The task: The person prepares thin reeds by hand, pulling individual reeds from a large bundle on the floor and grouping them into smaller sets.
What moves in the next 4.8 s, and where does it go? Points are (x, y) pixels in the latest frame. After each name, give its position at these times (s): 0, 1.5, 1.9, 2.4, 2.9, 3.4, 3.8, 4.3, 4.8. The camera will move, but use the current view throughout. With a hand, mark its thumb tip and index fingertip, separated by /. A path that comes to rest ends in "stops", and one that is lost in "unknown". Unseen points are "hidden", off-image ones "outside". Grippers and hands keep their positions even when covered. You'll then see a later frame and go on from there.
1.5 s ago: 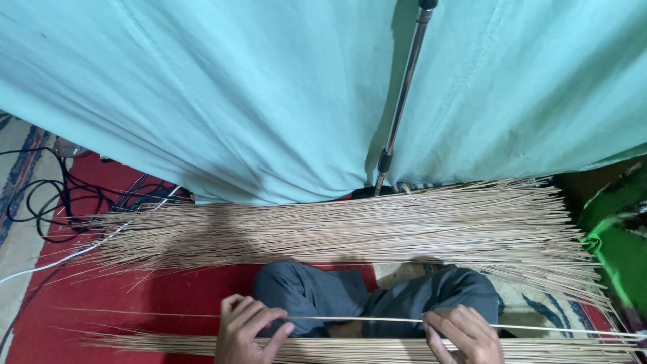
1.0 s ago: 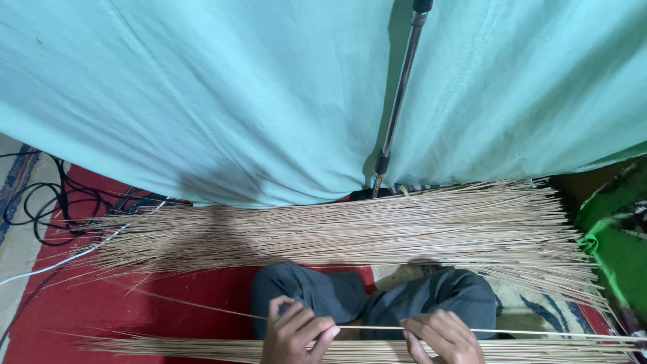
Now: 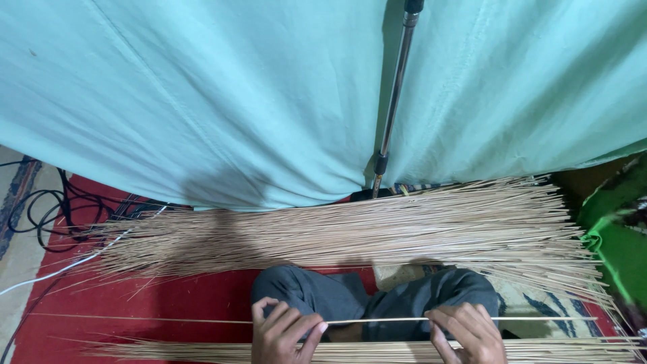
thin tan reed: (308, 323) (270, 330) (280, 326) (299, 327) (321, 320) (350, 323) (365, 322) (365, 313) (365, 324)
left hand: (325, 320)/(319, 322) (354, 329)/(351, 333) (322, 325)/(319, 327) (339, 327)/(335, 334) (319, 321)/(318, 324) (326, 322)/(324, 326) (328, 321)/(327, 327) (295, 318)/(295, 319) (295, 323)/(296, 325)
right hand: (430, 323)/(427, 317) (403, 333)/(398, 329) (441, 329)/(440, 320) (408, 333)/(403, 327) (443, 328)/(442, 318) (424, 331)/(422, 324) (436, 330)/(436, 320) (459, 325)/(455, 317) (440, 332)/(435, 326)

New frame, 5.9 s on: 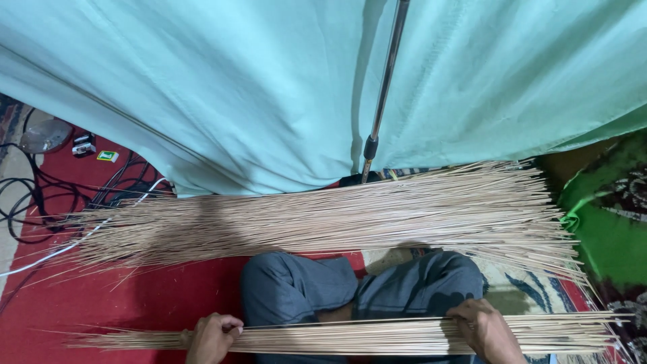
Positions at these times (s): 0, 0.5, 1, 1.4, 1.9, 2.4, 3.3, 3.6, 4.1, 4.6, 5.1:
thin tan reed: hidden hidden hidden hidden hidden hidden hidden hidden (336, 204) (334, 266) (335, 274)
left hand: (242, 329)/(244, 329) (244, 326)/(246, 328) (245, 327)/(246, 329) (275, 282)/(277, 277) (308, 228)/(310, 222) (311, 228)/(311, 224) (311, 229)/(312, 227) (311, 227)/(310, 226) (255, 215)/(259, 207) (171, 271)/(183, 258) (171, 279)/(185, 267)
right hand: (457, 319)/(448, 314) (476, 322)/(463, 317) (480, 322)/(471, 317) (458, 284)/(451, 275) (380, 229)/(371, 223) (374, 223)/(367, 221) (367, 229)/(362, 226) (368, 224)/(361, 224) (408, 209)/(404, 196) (461, 265)/(456, 248) (401, 284)/(395, 271)

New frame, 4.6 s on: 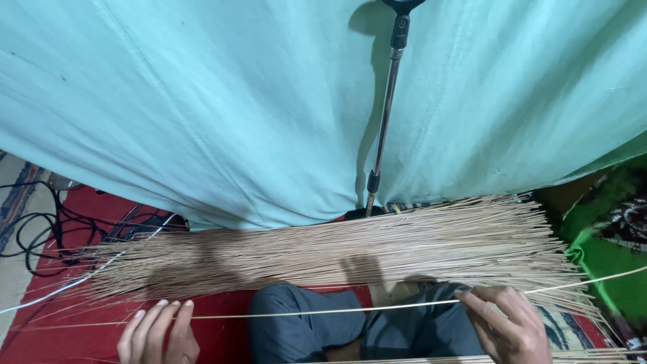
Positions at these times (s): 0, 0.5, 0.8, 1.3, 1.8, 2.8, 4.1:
thin tan reed: (339, 310) (340, 319) (342, 326) (343, 319) (348, 329) (381, 332) (345, 327)
left hand: (178, 316)/(190, 302) (177, 324)/(191, 312) (270, 333)/(271, 318) (287, 334)/(289, 322) (337, 339)/(338, 322) (371, 339)/(371, 327) (391, 327)/(390, 325)
right hand: (466, 310)/(459, 292) (406, 329)/(399, 316) (386, 336)/(381, 324) (400, 329)/(397, 315) (396, 334)/(393, 323) (382, 341)/(379, 328) (449, 331)/(448, 326)

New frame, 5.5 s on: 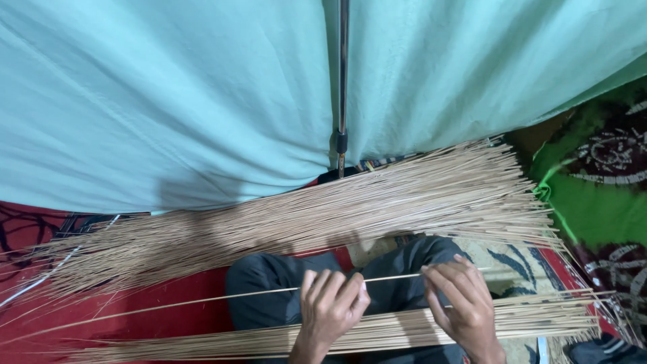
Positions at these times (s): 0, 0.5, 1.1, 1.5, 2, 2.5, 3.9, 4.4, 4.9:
thin tan reed: (253, 293) (254, 309) (264, 299) (291, 309) (326, 304) (371, 307) (404, 300) (396, 301) (389, 306)
left hand: (360, 279)/(359, 281) (391, 294)/(387, 294) (348, 296)/(343, 290) (375, 302)/(370, 299) (328, 303)/(335, 299) (360, 308)/(364, 303) (309, 305)/(319, 300) (309, 304)/(313, 295) (321, 303)/(325, 300)
right hand: (424, 284)/(422, 272) (402, 304)/(397, 293) (443, 288)/(435, 283) (408, 307)/(405, 296) (437, 293)/(437, 284) (400, 310)/(399, 299) (402, 308)/(403, 297) (386, 308)/(385, 298) (361, 314)/(360, 303)

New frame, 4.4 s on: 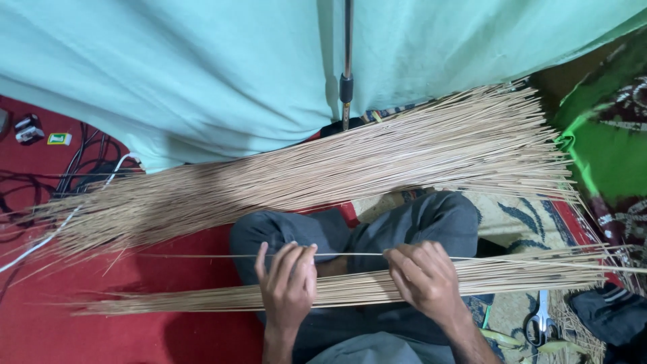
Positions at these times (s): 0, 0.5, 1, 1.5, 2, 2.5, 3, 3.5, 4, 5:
thin tan reed: (399, 255) (393, 260) (385, 262) (396, 279) (399, 280) (411, 286) (399, 277) (381, 268) (357, 260) (321, 256)
left hand: (311, 258)/(315, 250) (323, 258)/(327, 255) (282, 257)/(286, 248) (298, 261)/(305, 255) (233, 257)/(243, 249) (247, 256)/(252, 246) (201, 267)/(204, 258) (229, 262)/(237, 256) (271, 264)/(280, 257) (233, 262)/(240, 255)
right hand: (389, 261)/(389, 252) (364, 268)/(363, 257) (372, 264)/(372, 259) (340, 273)/(337, 264) (348, 272)/(345, 265) (317, 276)/(312, 268) (349, 278)/(347, 271) (361, 272)/(359, 265) (364, 267)/(361, 258) (391, 266)/(387, 255)

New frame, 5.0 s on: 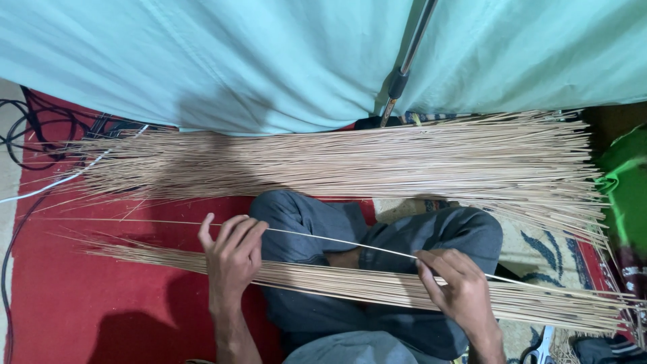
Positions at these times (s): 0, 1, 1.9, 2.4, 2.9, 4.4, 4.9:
thin tan reed: (349, 243) (344, 249) (368, 250) (369, 250) (369, 256) hidden hidden
left hand: (260, 231)/(269, 225) (319, 247)/(327, 240) (305, 246)/(311, 242) (299, 249)/(304, 243) (282, 254)/(289, 248) (333, 199)/(330, 202) (338, 192)/(339, 187)
right hand: (417, 267)/(416, 256) (425, 267)/(422, 257) (467, 276)/(468, 265) (472, 275)/(471, 267) (481, 279)/(480, 269) (394, 205)/(392, 200) (375, 193)/(374, 181)

